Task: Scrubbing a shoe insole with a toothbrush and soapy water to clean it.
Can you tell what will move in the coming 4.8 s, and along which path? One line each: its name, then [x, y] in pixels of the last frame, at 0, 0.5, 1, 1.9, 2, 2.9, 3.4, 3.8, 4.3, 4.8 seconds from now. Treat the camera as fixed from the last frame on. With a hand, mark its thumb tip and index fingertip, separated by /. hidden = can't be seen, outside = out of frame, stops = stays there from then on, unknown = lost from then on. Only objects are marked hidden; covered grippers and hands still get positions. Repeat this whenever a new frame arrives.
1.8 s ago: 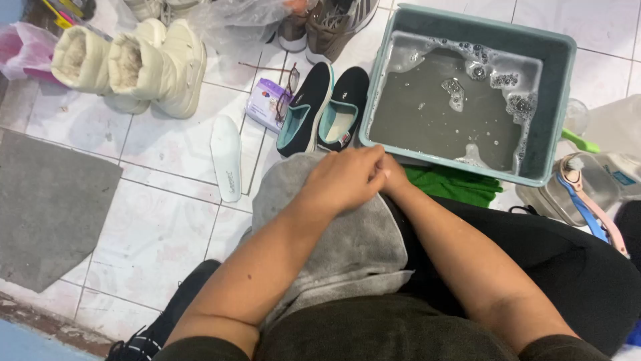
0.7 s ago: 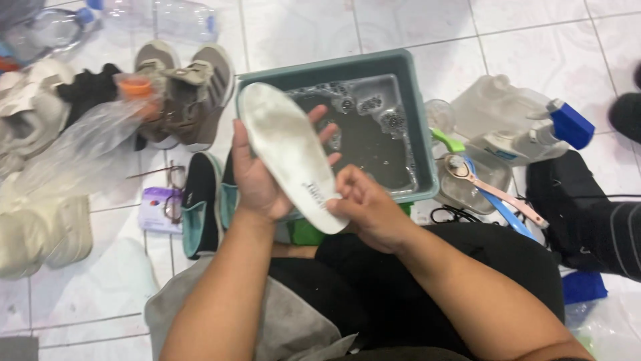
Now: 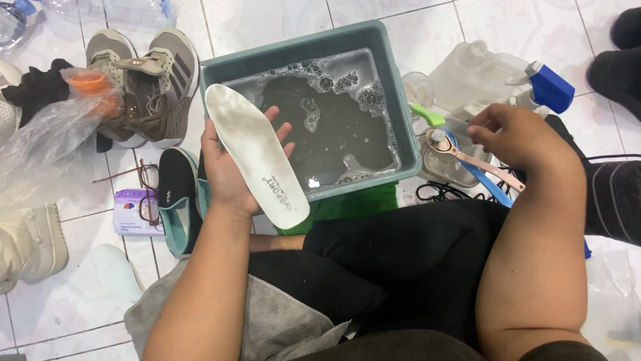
white shoe insole with SPORT print: [256, 155] [240, 153] [232, 142] [210, 141] [213, 140] [251, 150] [261, 151] [273, 167] [277, 150] [273, 155]
pink scrubbing brush: [477, 163] [469, 155] [503, 142] [358, 155] [361, 149] [340, 118] [285, 147] [291, 163] [289, 127] [284, 156]
left hand: [209, 121]/[258, 104] [186, 127]/[239, 99] [174, 123]/[230, 89] [154, 114]/[217, 95] [156, 117]/[224, 99] [208, 119]/[265, 109] [217, 121]/[263, 112] [234, 130]/[276, 138] [242, 125]/[276, 116] [243, 126]/[267, 115]
right hand: [473, 127]/[474, 132] [467, 162]/[478, 147] [478, 137]/[498, 142] [360, 157]/[358, 151] [363, 156]/[359, 150] [349, 128]/[339, 120] [303, 167]/[284, 150] [306, 173]/[291, 164] [308, 150]/[291, 136] [301, 171]/[286, 157]

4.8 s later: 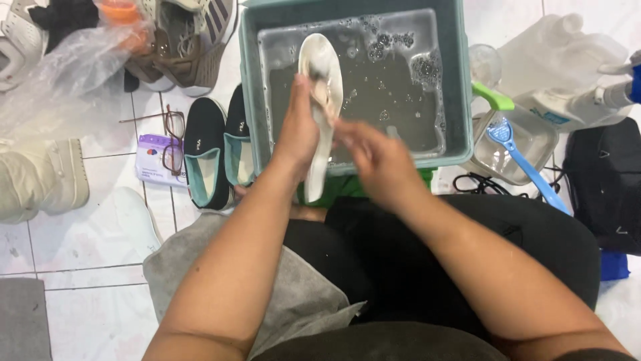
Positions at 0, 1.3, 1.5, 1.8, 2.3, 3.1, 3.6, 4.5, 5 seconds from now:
white shoe insole with SPORT print: [322, 117] [325, 124] [334, 113] [338, 112] [319, 106] [295, 100] [284, 105] [319, 113] [300, 118]
pink scrubbing brush: [335, 120] [352, 107] [364, 91] [370, 84] [385, 78] [335, 142] [336, 138] [341, 108] [326, 132]
left hand: [300, 78]/[322, 72] [316, 85]/[326, 67] [325, 85]/[324, 66] [330, 86]/[331, 66] [295, 64]/[345, 72] [252, 58]/[297, 34] [231, 56]/[266, 24] [272, 59]/[314, 53] [255, 55]/[302, 43]
right hand: [351, 140]/[336, 121] [368, 126]/[355, 111] [373, 115]/[360, 98] [376, 112]/[364, 95] [393, 105]/[381, 84] [354, 158]/[335, 146] [352, 157]/[334, 141] [353, 132]/[341, 116] [344, 148]/[328, 134]

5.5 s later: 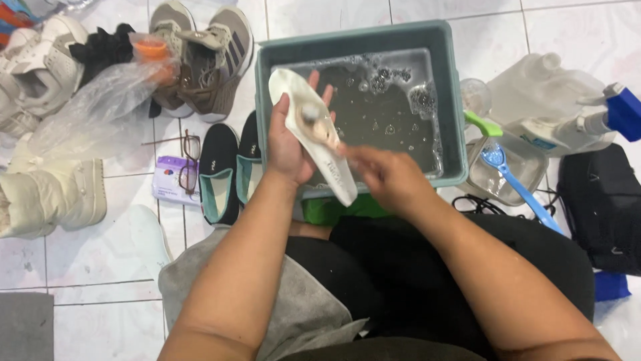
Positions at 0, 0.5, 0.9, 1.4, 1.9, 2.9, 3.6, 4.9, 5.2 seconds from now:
white shoe insole with SPORT print: [311, 136] [333, 137] [325, 135] [320, 139] [330, 129] [316, 113] [343, 165] [318, 121] [323, 117]
pink scrubbing brush: [342, 149] [348, 128] [343, 140] [338, 151] [351, 125] [364, 122] [374, 128] [349, 140] [343, 146]
left hand: [289, 96]/[305, 77] [303, 110]/[327, 96] [291, 109]/[319, 94] [292, 102]/[315, 86] [308, 106]/[324, 86] [253, 103]/[295, 62] [341, 130]/[379, 138] [298, 109]/[311, 79] [297, 104]/[319, 83]
right hand: [354, 166]/[344, 153] [361, 155]/[350, 139] [354, 161]/[343, 150] [352, 166]/[338, 153] [361, 148]/[351, 136] [368, 141]/[373, 113] [385, 143]/[385, 140] [351, 145]/[350, 144] [347, 152]/[347, 156]

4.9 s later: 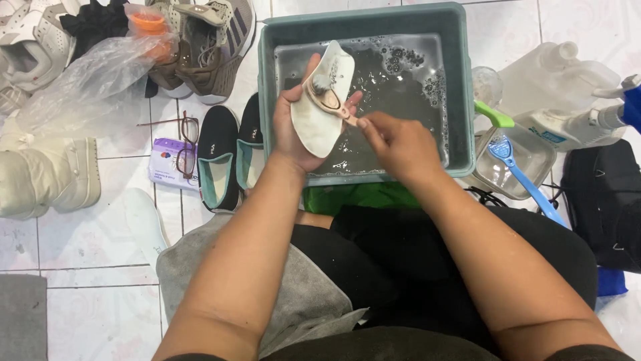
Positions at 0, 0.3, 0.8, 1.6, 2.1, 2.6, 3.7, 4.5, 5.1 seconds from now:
white shoe insole with SPORT print: [324, 100] [330, 96] [331, 95] [334, 71] [344, 87] [356, 91] [352, 76] [364, 102] [373, 82]
pink scrubbing brush: [357, 122] [350, 128] [363, 118] [356, 120] [366, 122] [375, 108] [369, 111] [391, 98] [401, 83]
left hand: [305, 87]/[318, 55] [304, 81]/[327, 59] [306, 76]/[315, 53] [318, 93]/[331, 72] [332, 143]/[337, 90] [346, 146]/[352, 92] [339, 129]/[339, 79] [345, 147]/[360, 92] [365, 132]/[363, 85]
right hand: [359, 127]/[357, 127] [354, 134]/[354, 139] [364, 122]/[364, 122] [362, 125]/[358, 127] [376, 123]/[374, 122] [376, 114]/[370, 121] [377, 117]/[375, 127] [392, 103]/[389, 111] [388, 95]/[390, 106]

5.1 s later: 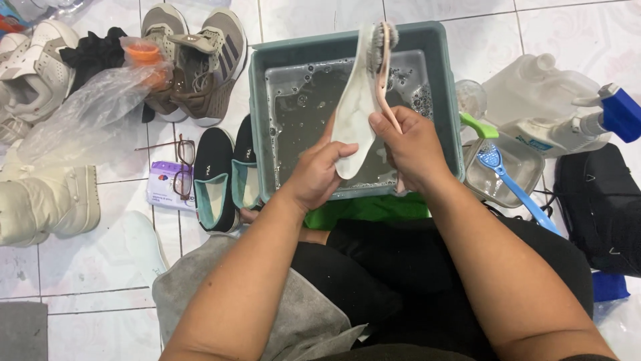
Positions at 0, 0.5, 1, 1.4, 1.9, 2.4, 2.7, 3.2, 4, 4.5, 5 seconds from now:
white shoe insole with SPORT print: [358, 103] [320, 138] [293, 132] [300, 133] [300, 131] [315, 132] [297, 134] [297, 135] [313, 127] [307, 125] [301, 123]
pink scrubbing brush: [385, 103] [352, 132] [389, 154] [402, 118] [327, 163] [332, 151] [326, 174] [322, 172] [330, 139] [325, 141] [326, 151]
left hand: [352, 151]/[349, 106] [311, 109]/[341, 99] [276, 99]/[306, 104] [284, 99]/[315, 107] [272, 92]/[309, 113] [295, 105]/[322, 122] [278, 104]/[302, 114] [275, 103]/[304, 109] [282, 99]/[316, 109] [270, 97]/[312, 104] [262, 97]/[304, 103]
right hand: [373, 116]/[376, 125] [350, 144]/[352, 150] [393, 154]/[389, 150] [407, 118]/[416, 125] [343, 170]/[327, 160] [345, 165]/[330, 151] [336, 183]/[320, 170] [336, 182]/[321, 168] [343, 157]/[329, 141] [339, 166]/[324, 148] [343, 174]/[326, 154]

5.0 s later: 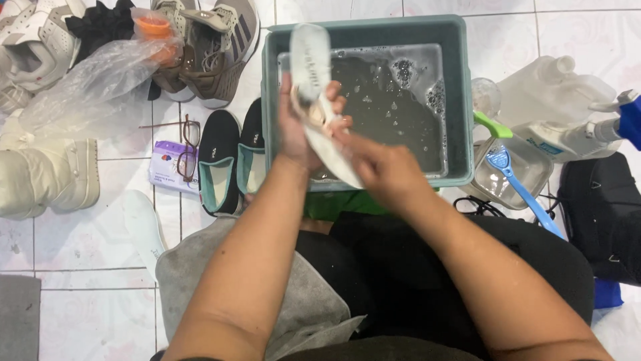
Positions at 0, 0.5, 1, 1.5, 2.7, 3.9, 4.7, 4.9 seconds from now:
white shoe insole with SPORT print: [316, 108] [310, 112] [314, 115] [317, 112] [305, 114] [267, 95] [319, 126] [327, 127]
pink scrubbing brush: [339, 138] [334, 142] [339, 146] [339, 142] [334, 138] [339, 176] [406, 125] [364, 137]
left hand: [278, 78]/[320, 88] [278, 78]/[320, 66] [283, 81]/[324, 73] [277, 76]/[318, 96] [278, 90]/[308, 87] [239, 80]/[263, 58] [302, 85]/[332, 85] [326, 109]/[347, 88]
right hand: [354, 163]/[338, 142] [354, 169]/[336, 145] [357, 172]/[338, 148] [351, 157]/[338, 140] [353, 160]/[337, 145] [357, 188]/[340, 173] [416, 134]/[402, 127] [384, 150]/[370, 136]

